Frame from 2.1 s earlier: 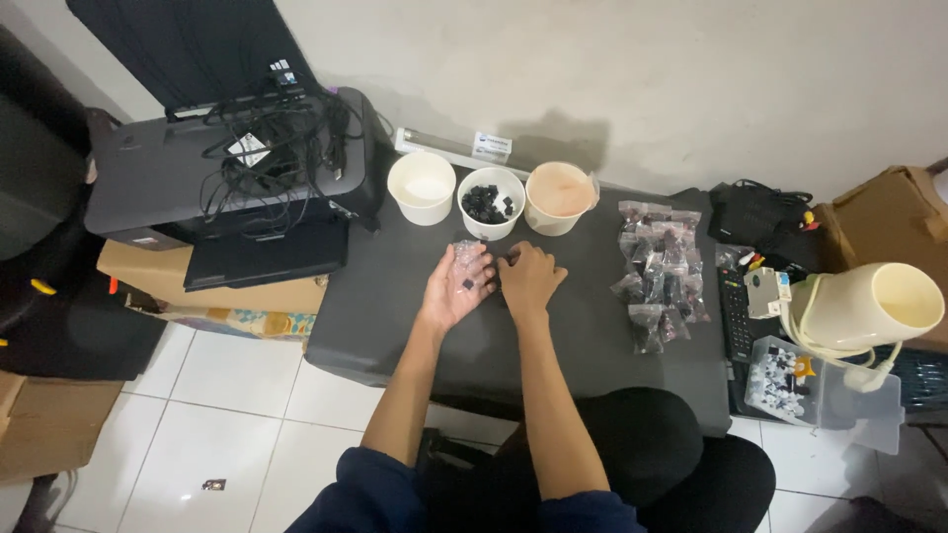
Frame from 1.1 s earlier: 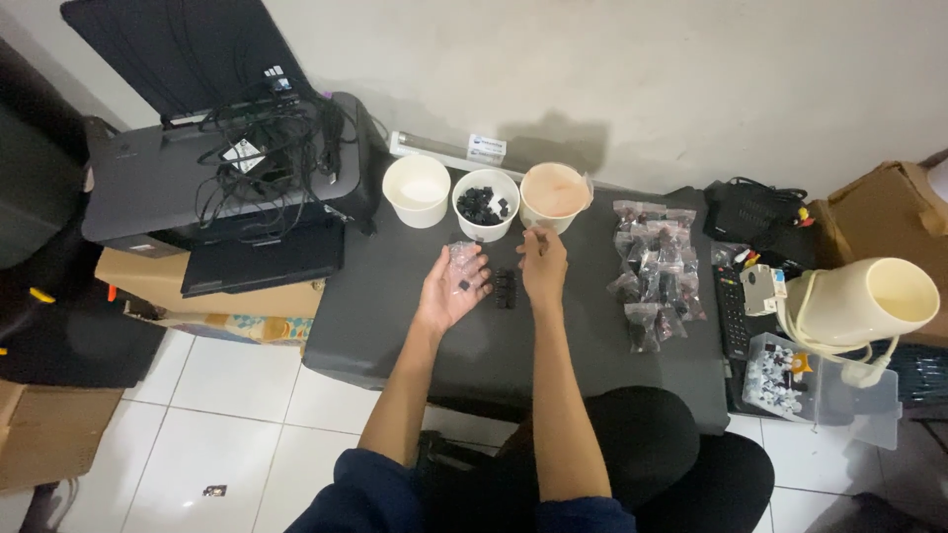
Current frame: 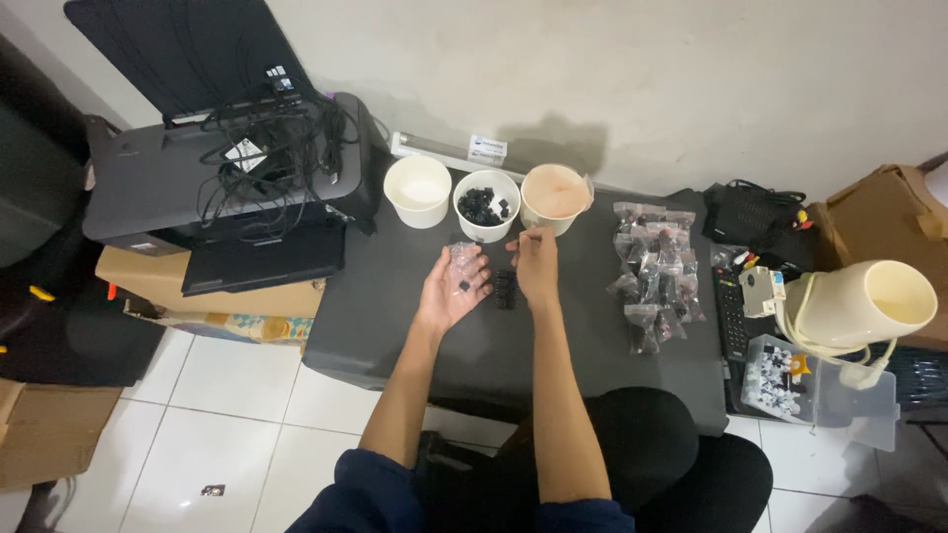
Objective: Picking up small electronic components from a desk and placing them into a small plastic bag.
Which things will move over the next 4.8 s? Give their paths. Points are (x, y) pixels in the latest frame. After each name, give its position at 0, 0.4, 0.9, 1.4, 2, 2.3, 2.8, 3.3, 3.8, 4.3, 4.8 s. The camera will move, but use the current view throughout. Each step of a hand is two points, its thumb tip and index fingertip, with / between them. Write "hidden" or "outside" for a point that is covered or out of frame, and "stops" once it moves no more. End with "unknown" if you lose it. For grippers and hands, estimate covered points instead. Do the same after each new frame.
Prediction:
small black electronic component: (523, 237) (516, 235) (507, 232) (507, 234) (505, 233) (508, 230) (507, 229) (507, 233) (503, 231) (488, 235) (470, 250)
right hand: (524, 231)/(522, 232) (520, 234)/(517, 234) (513, 228)/(508, 226) (514, 234)/(511, 226) (512, 232)/(511, 227) (515, 229)/(515, 225) (515, 229)/(513, 224) (514, 235)/(510, 225) (508, 234)/(509, 225) (486, 242)/(487, 227) (472, 249)/(465, 239)

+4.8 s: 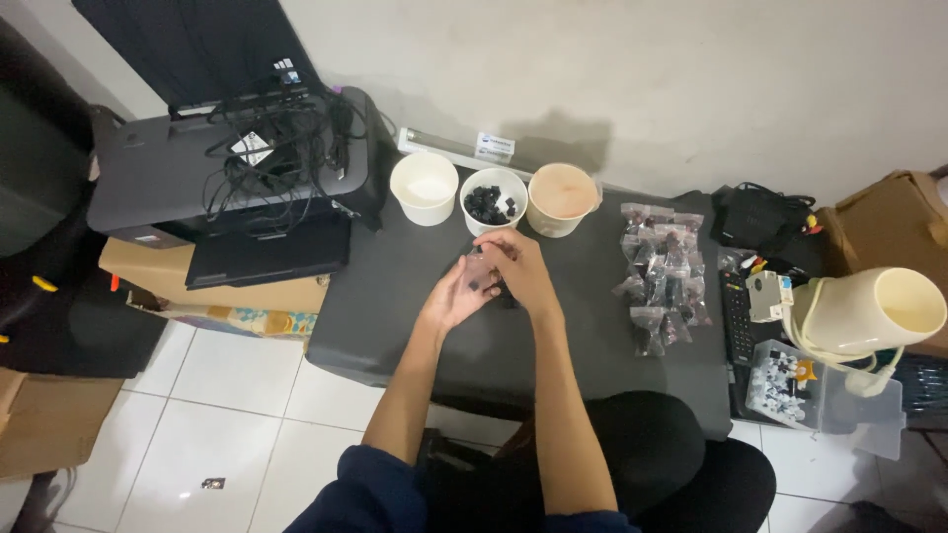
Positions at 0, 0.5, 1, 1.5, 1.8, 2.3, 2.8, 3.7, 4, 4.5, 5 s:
small clear plastic bag: (477, 271) (477, 268) (471, 264) (478, 264) (473, 263) (478, 267) (483, 272) (486, 261) stops
small black electronic component: hidden hidden (511, 273) (511, 273) (515, 268) (524, 248) (488, 253) (490, 253) (486, 258) hidden hidden
left hand: (466, 250)/(486, 257) (459, 247)/(490, 253) (457, 242)/(490, 249) (466, 247)/(494, 246) (463, 249)/(492, 246) (466, 250)/(493, 245) (474, 256)/(496, 258) (487, 263)/(485, 270) (493, 271)/(497, 262) (484, 258)/(480, 265) (481, 258)/(483, 262)
right hand: (479, 249)/(473, 239) (505, 236)/(495, 234) (523, 274)/(521, 263) (518, 271)/(518, 265) (519, 270)/(521, 264) (515, 252)/(516, 245) (491, 248)/(491, 244) (501, 249)/(498, 246) (492, 256)/(493, 251) (495, 255)/(489, 243) (502, 254)/(494, 242)

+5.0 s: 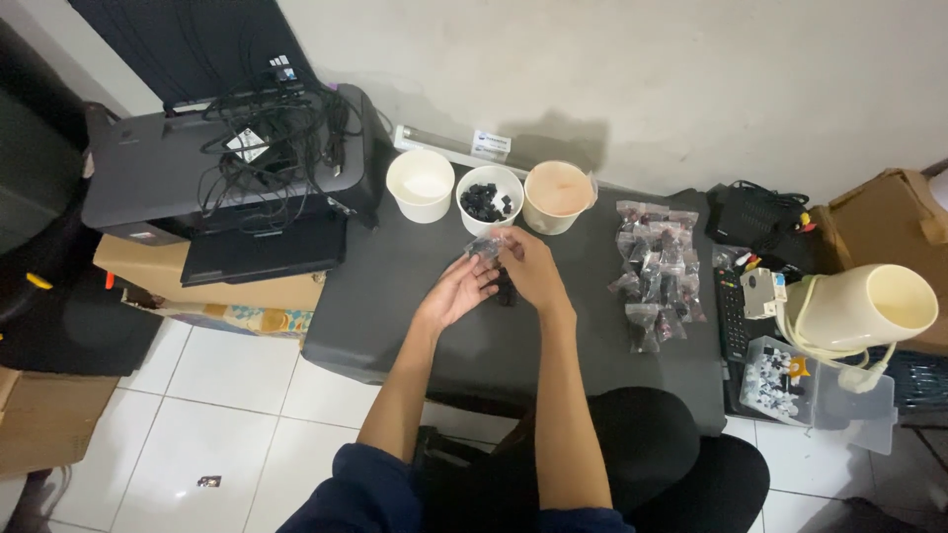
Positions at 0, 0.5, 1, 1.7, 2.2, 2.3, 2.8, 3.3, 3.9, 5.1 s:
small clear plastic bag: (483, 252) (483, 252) (485, 256) (483, 257) (477, 264) (475, 271) (475, 278) (470, 261) (473, 264) (477, 273)
small black electronic component: (502, 275) (502, 275) (502, 275) (502, 275) (502, 275) (502, 275) (502, 275) (502, 275) (502, 264) (489, 252)
left hand: (477, 256)/(480, 259) (476, 254)/(481, 256) (477, 256)/(486, 253) (470, 251)/(486, 250) (454, 244)/(492, 249) (459, 248)/(493, 252) (474, 254)/(492, 267) (454, 244)/(481, 236) (458, 246)/(481, 238) (471, 254)/(488, 254)
right hand: (499, 251)/(490, 240) (499, 251)/(488, 246) (494, 256)/(489, 253) (495, 253)/(497, 254) (482, 258)/(483, 262) (478, 272)/(478, 270) (487, 284)/(473, 281) (528, 249)/(526, 239) (504, 266)/(506, 258) (491, 253)/(480, 255)

